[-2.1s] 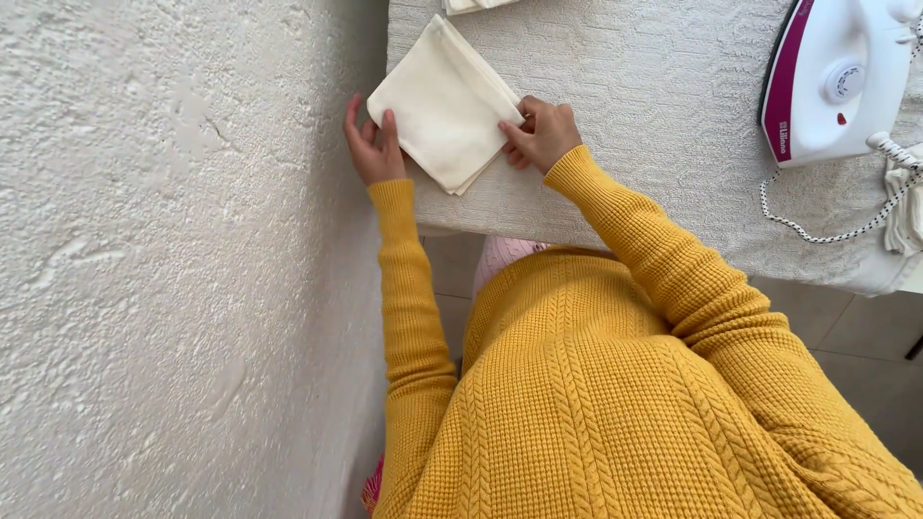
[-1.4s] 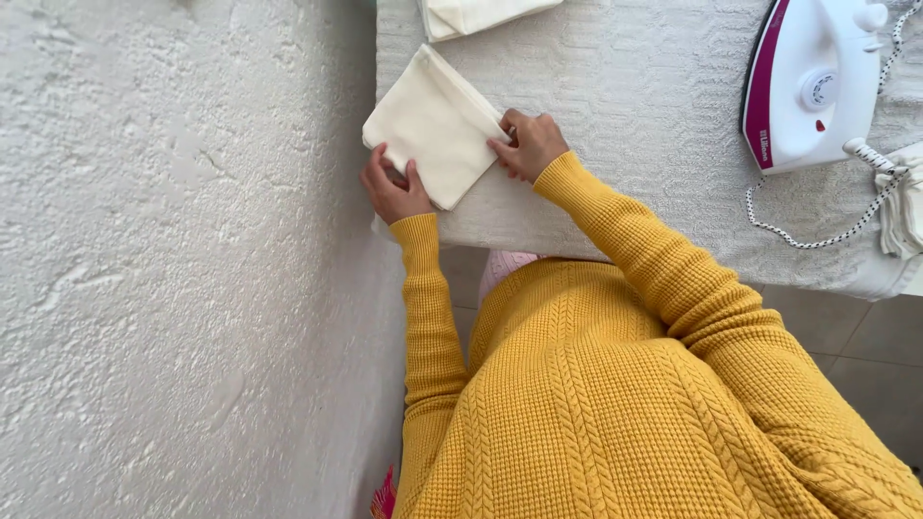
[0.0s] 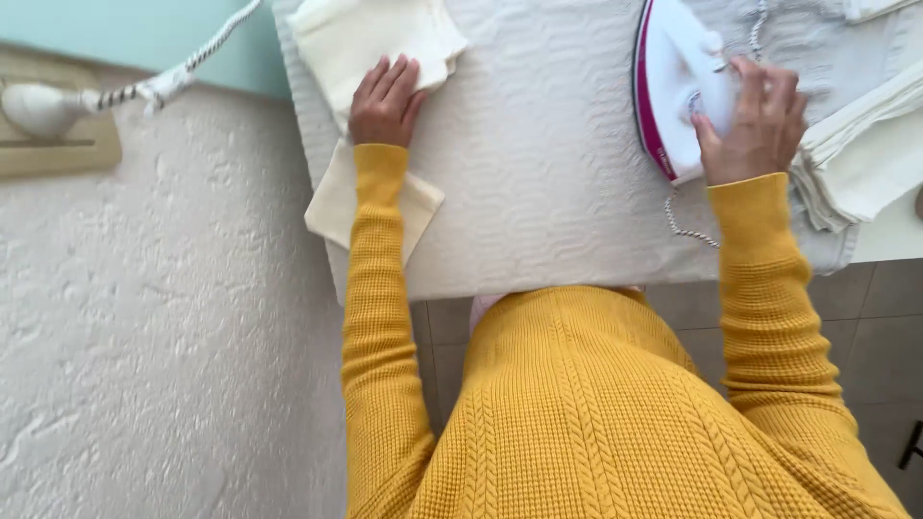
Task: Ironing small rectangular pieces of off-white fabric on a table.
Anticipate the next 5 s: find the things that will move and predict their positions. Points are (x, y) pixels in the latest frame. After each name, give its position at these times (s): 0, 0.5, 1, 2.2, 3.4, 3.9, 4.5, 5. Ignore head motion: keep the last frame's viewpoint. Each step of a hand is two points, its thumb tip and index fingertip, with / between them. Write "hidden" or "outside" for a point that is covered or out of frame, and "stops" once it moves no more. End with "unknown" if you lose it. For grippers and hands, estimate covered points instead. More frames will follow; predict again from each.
off-white fabric piece: (369, 52) (367, 25) (541, 160) (552, 179) (554, 204) stops
white and magenta iron: (689, 84) (699, 51) (734, 66) (734, 66) (704, 114) (588, 205) (542, 240) (531, 249)
left hand: (427, 85)/(417, 57) (422, 58)/(422, 40) (583, 197)/(587, 181) (536, 239)/(543, 227) (529, 252)/(546, 229) (541, 265)/(512, 212) (534, 271)/(498, 213) (520, 257)/(491, 219)
right hand: (696, 109)/(734, 62) (711, 82)/(750, 13) (666, 110)/(680, 82) (587, 168)/(600, 163) (701, 84)/(718, 89) (597, 182)/(622, 183) (551, 221)/(572, 213) (543, 229)/(569, 218)

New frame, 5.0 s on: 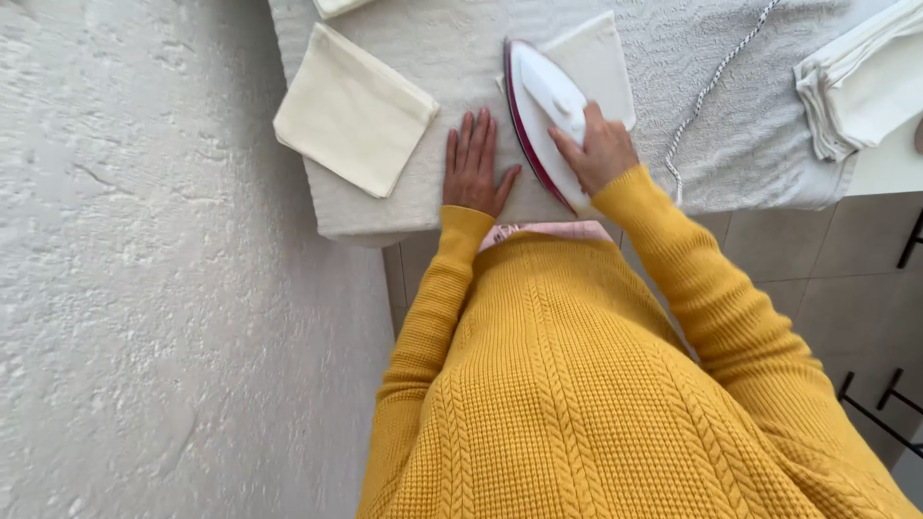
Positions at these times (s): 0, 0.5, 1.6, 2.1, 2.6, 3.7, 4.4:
white and magenta iron: (554, 124) (555, 126) (553, 87) (562, 63) (551, 60) (556, 35) (573, 38)
left hand: (520, 168)/(491, 121) (505, 167)/(490, 123) (508, 127)/(494, 77) (509, 123)/(495, 72) (516, 121)/(497, 71) (511, 120)/(495, 68) (532, 109)/(514, 59)
right hand: (551, 131)/(579, 122) (544, 131)/(576, 121) (547, 101)/(573, 99) (558, 86)/(586, 79) (549, 86)/(577, 78) (558, 58)/(589, 48) (566, 54)/(597, 41)

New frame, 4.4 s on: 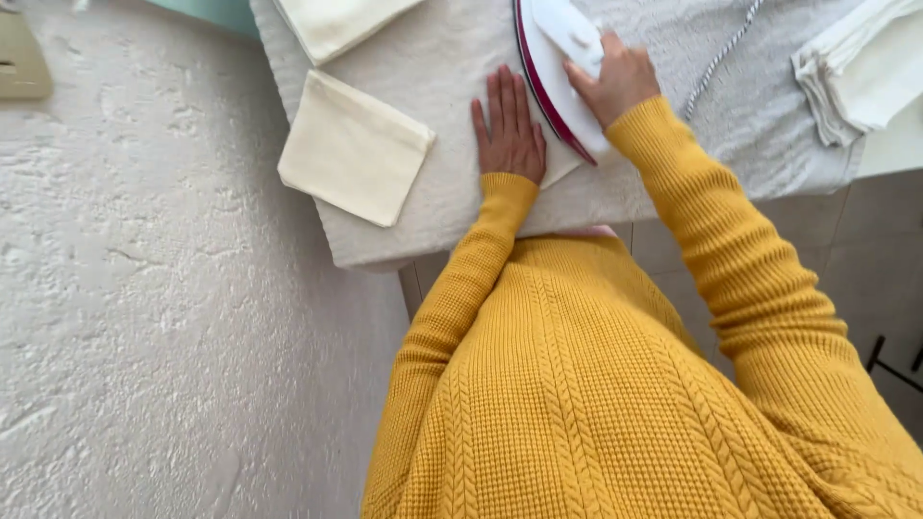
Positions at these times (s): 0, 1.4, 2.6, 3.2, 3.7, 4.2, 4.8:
off-white fabric piece: (560, 104) (560, 104) (560, 104) (560, 104) (560, 104) (558, 111) (603, 125)
white and magenta iron: (568, 66) (566, 52) (581, 43) (587, 34) (592, 29) (671, 29) (724, 12)
left hand: (534, 124)/(510, 76) (527, 119)/(502, 72) (540, 107)/(518, 60) (540, 104)/(518, 58) (540, 105)/(517, 57) (550, 98)/(528, 47) (552, 123)/(537, 106)
right hand: (563, 64)/(594, 44) (567, 52)/(599, 36) (579, 35)/(611, 17) (588, 25)/(618, 8) (593, 15)/(622, 0) (668, 6)/outside (611, 127)/(608, 108)

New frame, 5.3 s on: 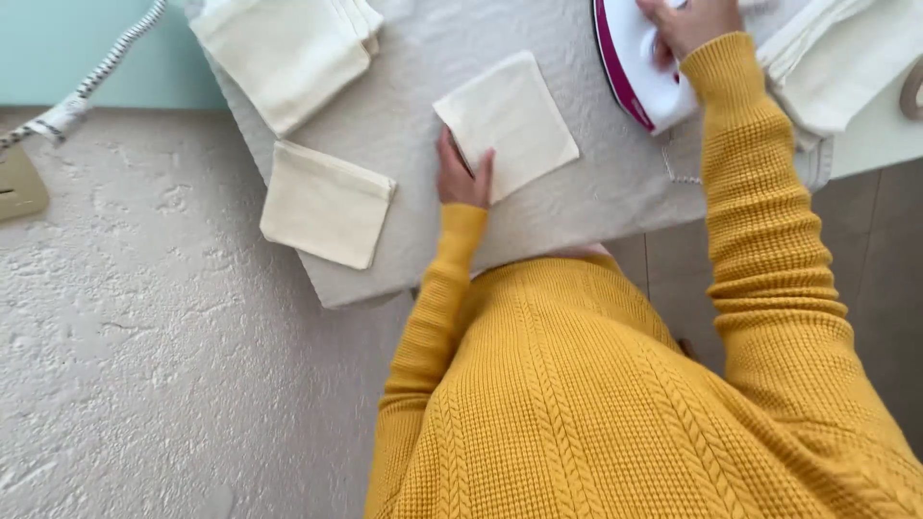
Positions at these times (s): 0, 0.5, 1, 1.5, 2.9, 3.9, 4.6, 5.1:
white and magenta iron: (649, 46) (519, 127) (512, 130) (500, 114) (525, 79) (536, 73) (508, 129) (495, 104)
left hand: (488, 147)/(446, 121) (472, 164)/(454, 133) (461, 163)/(452, 128) (462, 160)/(453, 123) (485, 127)/(457, 85) (488, 133)/(460, 93) (471, 148)/(442, 113) (472, 151)/(446, 111)
right hand: outside/(658, 4) (503, 122)/(529, 105) (500, 125)/(529, 112) (493, 106)/(526, 92) (516, 70)/(548, 56) (526, 50)/(554, 39) (500, 116)/(530, 103) (487, 96)/(523, 83)

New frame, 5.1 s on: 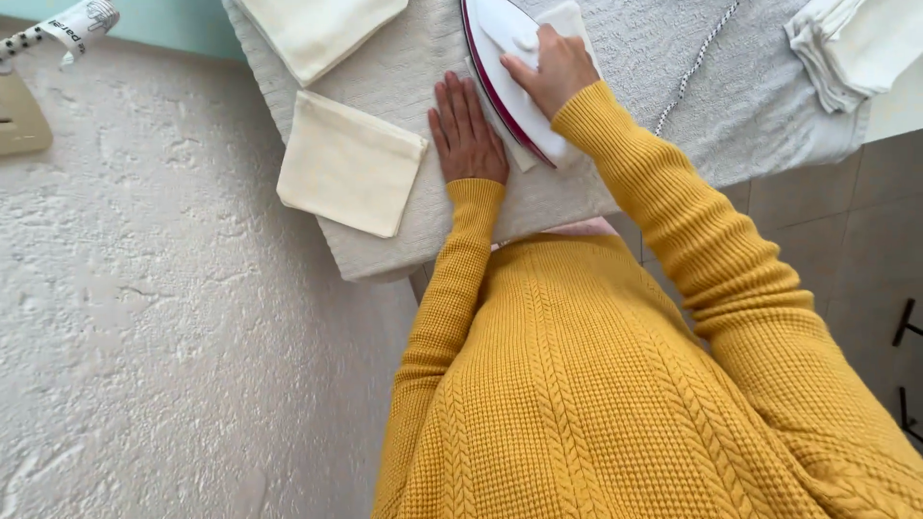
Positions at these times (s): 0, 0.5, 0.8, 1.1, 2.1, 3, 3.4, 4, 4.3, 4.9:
white and magenta iron: (518, 72) (528, 58) (541, 60) (543, 69) (560, 39) (580, 26) (545, 92) (567, 72) (577, 69) (591, 72)
left hand: (490, 123)/(465, 78) (485, 126)/(470, 77) (482, 123)/(467, 77) (502, 100)/(475, 57) (502, 94)/(469, 51) (497, 99)/(469, 56) (506, 116)/(478, 73) (504, 111)/(477, 68) stops
right hand: (509, 64)/(546, 51) (517, 44)/(553, 32) (526, 38)/(559, 23) (530, 42)/(563, 27) (548, 4)/outside (572, 8)/outside (536, 82)/(569, 73) (561, 52)/(595, 42) (568, 51)/(598, 38) (580, 45)/(612, 34)

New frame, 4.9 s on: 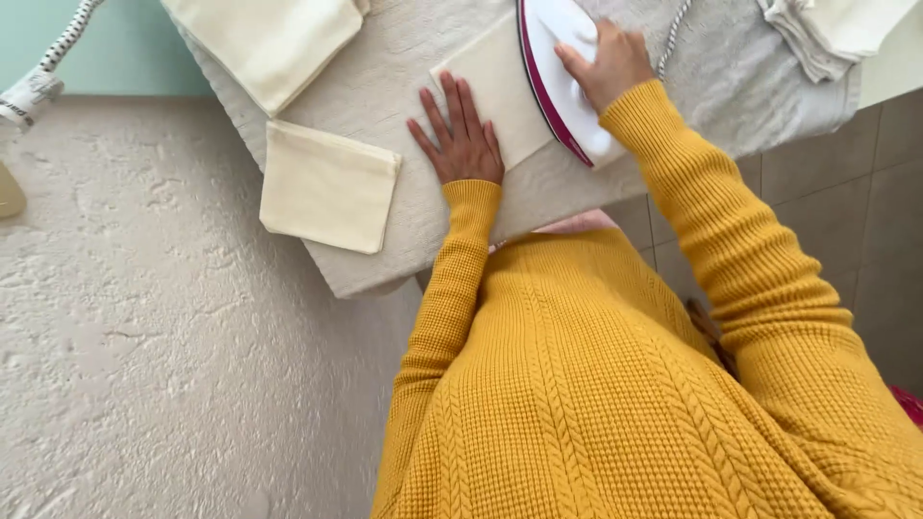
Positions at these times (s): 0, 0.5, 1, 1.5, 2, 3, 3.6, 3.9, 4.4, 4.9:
off-white fabric piece: (502, 94) (512, 108) (528, 117) (491, 113) (490, 113) (490, 113) (490, 113) (490, 113) (490, 113) (499, 107)
white and magenta iron: (571, 71) (637, 48) (676, 19) (676, 19) (578, 85) (528, 87) (543, 86) (543, 85) (582, 66) (663, 1)
left hand: (486, 116)/(457, 76) (501, 71)/(475, 26) (506, 85)/(487, 74) (427, 121)/(411, 123) (430, 123)/(423, 102) (475, 125)/(440, 90) (475, 127)/(440, 93) (475, 130)/(441, 95) (468, 125)/(432, 90) (450, 95)/(435, 91)
right hand: (557, 45)/(590, 29) (624, 25)/(659, 14) (558, 124)/(565, 100) outside (573, 93)/(598, 83) (524, 86)/(559, 72) (534, 72)/(571, 57) (537, 69)/(574, 58) (580, 49)/(617, 39) (506, 47)/(480, 11)

